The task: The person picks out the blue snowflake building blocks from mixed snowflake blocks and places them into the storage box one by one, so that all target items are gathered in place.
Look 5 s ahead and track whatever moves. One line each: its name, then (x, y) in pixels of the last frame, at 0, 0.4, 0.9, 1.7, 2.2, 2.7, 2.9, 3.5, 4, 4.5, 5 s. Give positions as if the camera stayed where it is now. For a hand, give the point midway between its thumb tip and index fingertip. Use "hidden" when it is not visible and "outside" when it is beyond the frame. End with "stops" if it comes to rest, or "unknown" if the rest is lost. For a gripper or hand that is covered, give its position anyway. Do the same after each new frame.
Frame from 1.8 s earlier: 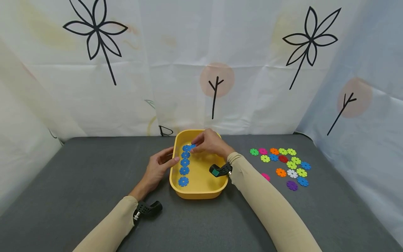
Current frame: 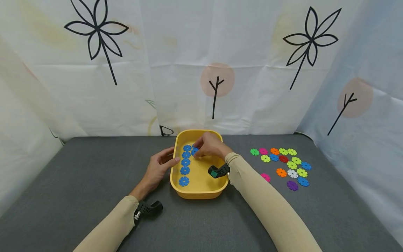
right hand: (193, 153) (192, 153) (193, 152) (193, 153) (193, 152) (194, 144) (202, 141) (232, 142) (264, 145) (274, 153) (274, 158)

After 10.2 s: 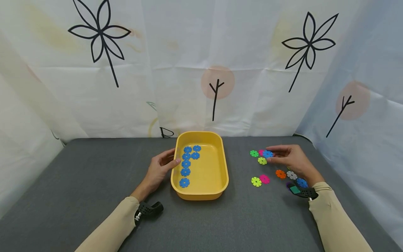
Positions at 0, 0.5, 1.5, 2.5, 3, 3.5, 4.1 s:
blue snowflake block: (268, 154) (258, 151) (220, 144) (198, 145) (195, 147) (195, 150) (195, 154)
right hand: (267, 155) (257, 153) (218, 146) (195, 145) (193, 148) (192, 151) (192, 155)

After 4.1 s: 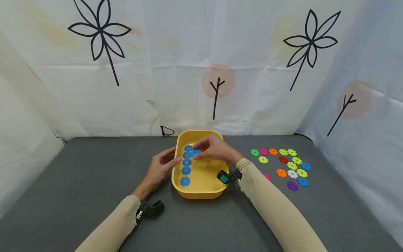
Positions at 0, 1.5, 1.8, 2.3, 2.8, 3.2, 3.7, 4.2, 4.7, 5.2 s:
blue snowflake block: (195, 153) (196, 159) (196, 160) (196, 161) stops
right hand: (192, 154) (192, 160) (193, 162) (192, 163) (193, 163) (193, 163) (191, 158) (191, 163) (191, 163) (192, 158)

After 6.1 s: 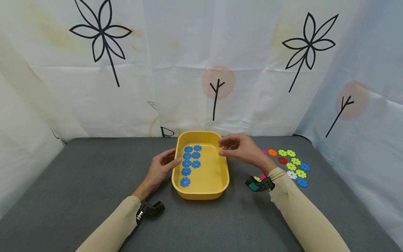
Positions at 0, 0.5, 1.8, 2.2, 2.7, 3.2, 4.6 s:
right hand: (218, 149) (247, 151) (303, 154) (307, 160) (305, 165) stops

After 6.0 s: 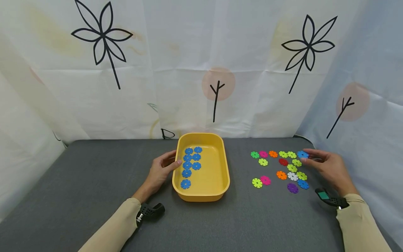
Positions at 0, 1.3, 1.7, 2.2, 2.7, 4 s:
blue snowflake block: (302, 155) (280, 151) (271, 149) (256, 145) (231, 151) (200, 158)
right hand: (302, 157) (280, 153) (271, 151) (255, 147) (230, 153) (198, 160)

